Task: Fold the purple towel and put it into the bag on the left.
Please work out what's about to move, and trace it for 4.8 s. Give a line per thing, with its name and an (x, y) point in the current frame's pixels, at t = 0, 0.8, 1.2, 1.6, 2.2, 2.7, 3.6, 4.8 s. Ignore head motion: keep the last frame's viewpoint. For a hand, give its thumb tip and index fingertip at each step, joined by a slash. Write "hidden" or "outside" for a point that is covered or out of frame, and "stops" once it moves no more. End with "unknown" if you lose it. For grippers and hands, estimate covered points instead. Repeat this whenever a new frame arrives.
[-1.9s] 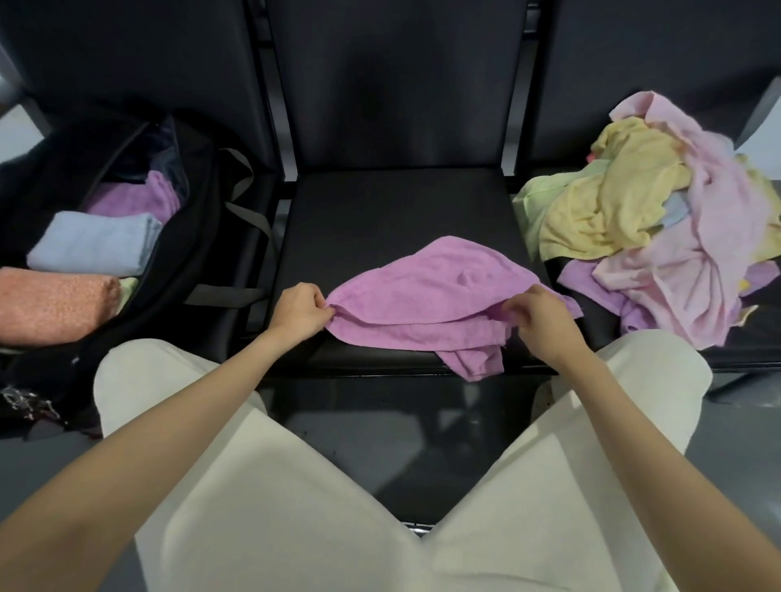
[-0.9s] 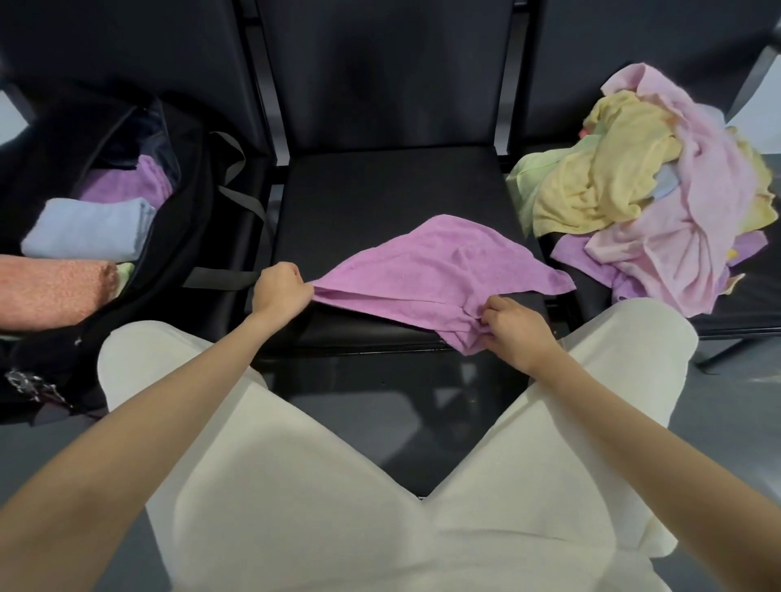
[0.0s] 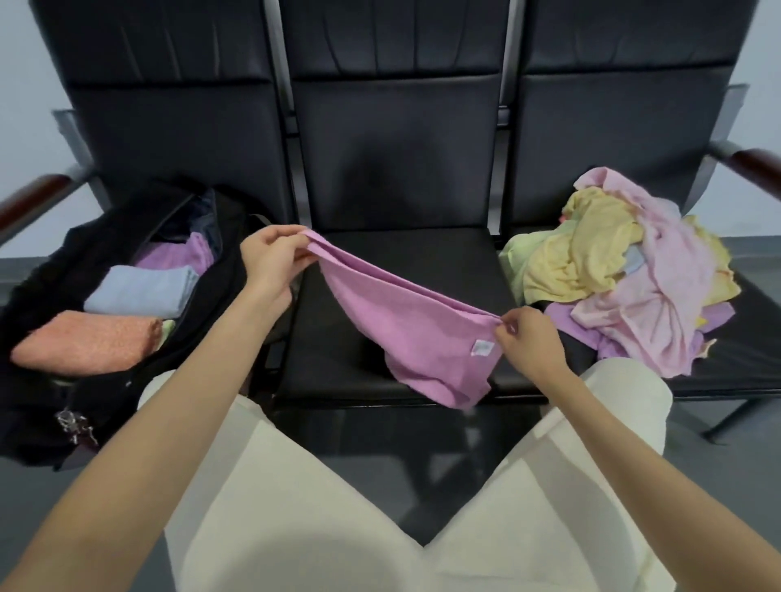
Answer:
purple towel: (421, 330) (378, 319) (386, 299) (395, 248) (400, 231) (393, 305) (384, 304) (383, 310)
left hand: (307, 244)/(311, 235) (287, 181)/(291, 166) (256, 141)/(258, 126) (258, 103)/(266, 102) (288, 227)/(309, 221) (299, 367)/(307, 362) (452, 370)/(456, 366) (454, 367)/(450, 357)
right hand: (501, 328)/(504, 339) (491, 307)/(483, 313) (516, 265)/(511, 260) (527, 170)/(516, 165) (497, 228)/(492, 223) (465, 370)/(456, 361) (469, 261)/(468, 267) (467, 266)/(482, 260)

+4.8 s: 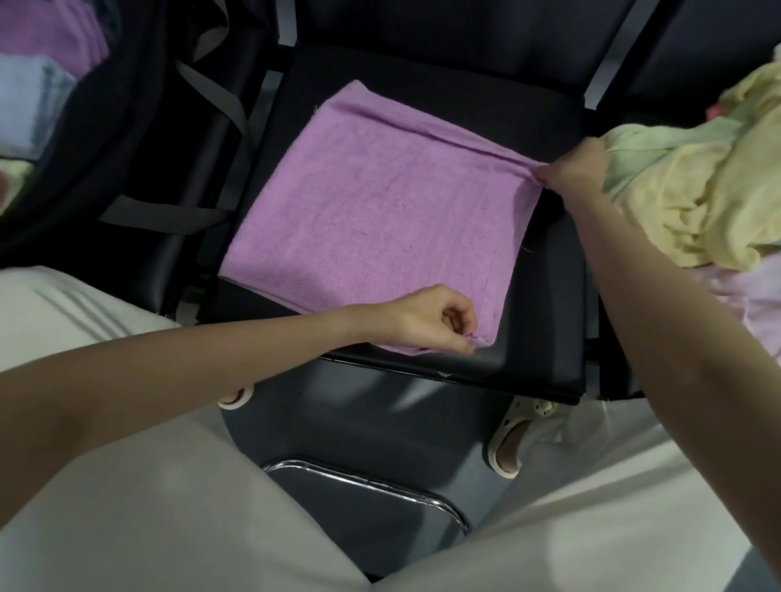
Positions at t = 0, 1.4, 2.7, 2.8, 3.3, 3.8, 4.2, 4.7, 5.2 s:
purple towel: (384, 220) (357, 208) (353, 261) (355, 276) (348, 273) (357, 251) (361, 246) (358, 300) (369, 277)
left hand: (468, 351)/(467, 339) (333, 291)/(319, 263) (302, 349)/(280, 356) (300, 359)/(282, 366) (285, 276)/(293, 278) (312, 309)/(322, 288) (305, 312)/(315, 296) (304, 269)/(306, 273) (329, 278)/(289, 242)
right hand: (533, 171)/(559, 164) (460, 45)/(456, 38) (395, 341)/(410, 353) (406, 356)/(419, 365) (410, 297)/(405, 295) (385, 325)/(397, 272) (412, 314)/(413, 290) (424, 273)/(428, 284) (420, 265)/(446, 262)

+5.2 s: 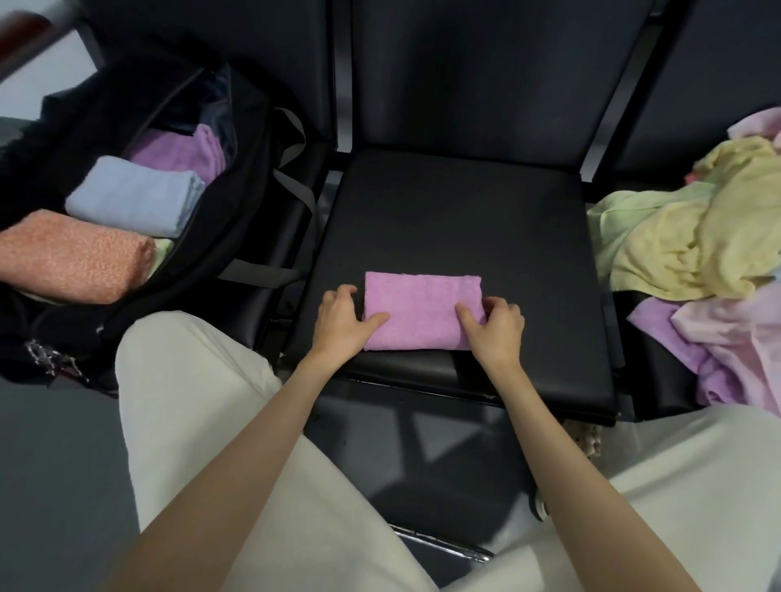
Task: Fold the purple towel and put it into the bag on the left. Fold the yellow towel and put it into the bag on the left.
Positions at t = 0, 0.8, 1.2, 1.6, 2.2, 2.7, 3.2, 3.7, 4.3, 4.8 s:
purple towel: (422, 311) (196, 182) (140, 184) (149, 200) (132, 196) stops
yellow towel: (705, 232) (705, 232) (705, 232) (705, 232) (705, 232) (716, 227) (749, 224) (665, 231) (501, 268) (493, 276)
left hand: (387, 316)/(353, 290) (139, 166)/(123, 158) (92, 172)/(74, 165) (108, 171)/(83, 145) (487, 212)/(483, 176) (654, 296)/(667, 266) (706, 224)/(707, 234) (575, 175)/(582, 195) (337, 264)/(322, 268) (466, 283)/(464, 276)
right hand: (461, 303)/(481, 302) (222, 190)/(244, 178) (153, 182)/(172, 177) (190, 182)/(217, 172) (632, 257)/(664, 238) (741, 304)/(750, 268) (761, 265)/outside (667, 263)/(696, 253) (499, 309)/(503, 299) (542, 283)/(539, 257)

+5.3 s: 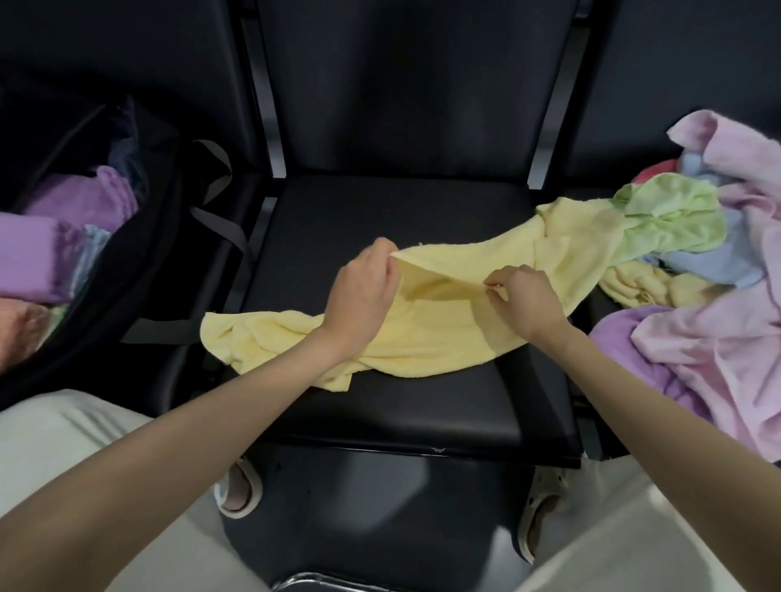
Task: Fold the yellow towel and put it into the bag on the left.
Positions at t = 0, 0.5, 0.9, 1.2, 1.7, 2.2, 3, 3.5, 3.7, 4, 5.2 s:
yellow towel: (439, 299) (397, 316) (378, 322) (390, 324) (389, 331) (471, 209) (411, 311) (384, 329) (388, 329) (381, 333) (312, 394)
left hand: (389, 255)/(392, 260) (288, 243)/(301, 249) (260, 284)/(272, 291) (237, 286)/(245, 290) (284, 124)/(289, 121) outside (329, 190)/(333, 190) (244, 222)/(248, 219) (257, 262)/(261, 260) (260, 279)/(263, 277) (97, 244)/(84, 234)
right hand: (494, 287)/(487, 283) (485, 296)/(475, 255) (455, 289)/(440, 276) (486, 288)/(482, 298) (452, 333)/(457, 336) (522, 245)/(511, 249) (369, 348)/(382, 346) (459, 334)/(464, 342) (456, 316)/(452, 315) (486, 322)/(470, 323) (564, 299)/(571, 298)

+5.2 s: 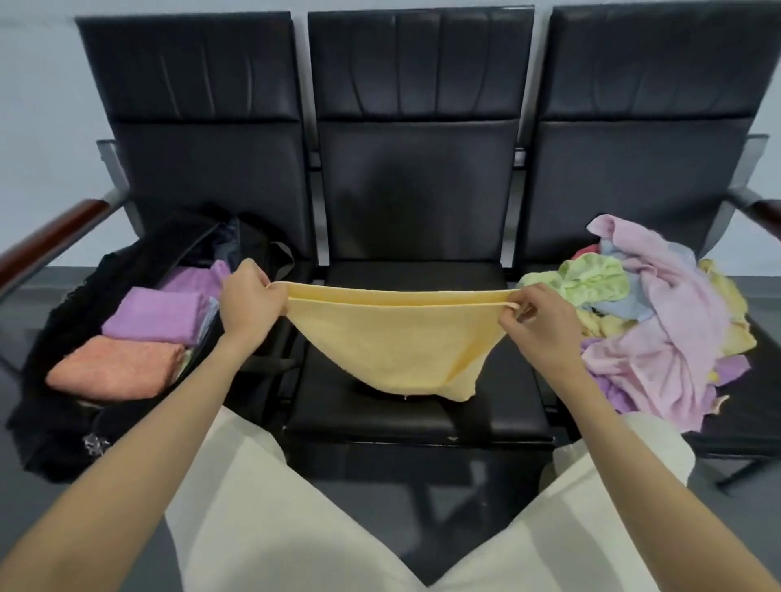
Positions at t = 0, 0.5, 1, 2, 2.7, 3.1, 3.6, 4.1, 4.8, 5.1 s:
yellow towel: (397, 339) (393, 310) (414, 241) (400, 337) (399, 333) (398, 338) (418, 347) (388, 350) stops
left hand: (274, 292)/(268, 287) (253, 199)/(248, 200) (281, 156)/(299, 159) (369, 409)/(376, 394) (464, 372)/(458, 373) (458, 396)/(449, 392) (461, 391)/(447, 380) (357, 390)/(346, 386) (348, 400)/(324, 409) (352, 407)/(334, 416)
right hand: (507, 310)/(511, 309) (525, 242)/(528, 226) (530, 190)/(524, 185) (480, 396)/(476, 387) (487, 331)/(489, 335) (471, 307)/(485, 302) (485, 283)/(495, 283) (386, 276)/(389, 278) (423, 375)/(437, 363) (419, 411)/(434, 422)

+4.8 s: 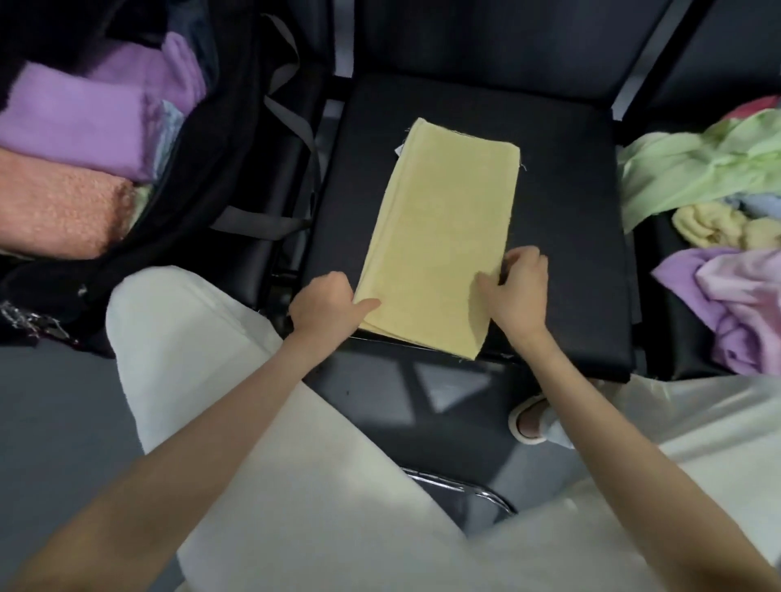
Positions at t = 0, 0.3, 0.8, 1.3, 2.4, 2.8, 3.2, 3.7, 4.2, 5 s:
yellow towel: (439, 234) (446, 243) (461, 251) (454, 235) (455, 275) (444, 256) (440, 256) (285, 116) (91, 8) (149, 61)
left hand: (378, 296)/(345, 302) (384, 306)/(359, 317) (394, 286)/(393, 281) (407, 228)/(390, 229) (407, 254)/(412, 237) (397, 225)/(373, 193) (405, 254)/(378, 253) (225, 103)/(202, 88) outside (81, 57)/(74, 42)
right hand: (485, 276)/(507, 261) (473, 323)/(489, 338) (522, 311)/(518, 303) (490, 254)/(518, 249) (519, 260)/(520, 278) (504, 239)/(518, 233) (485, 253)/(497, 255) (344, 103)/(360, 95) (155, 5)/outside (193, 58)/(200, 31)

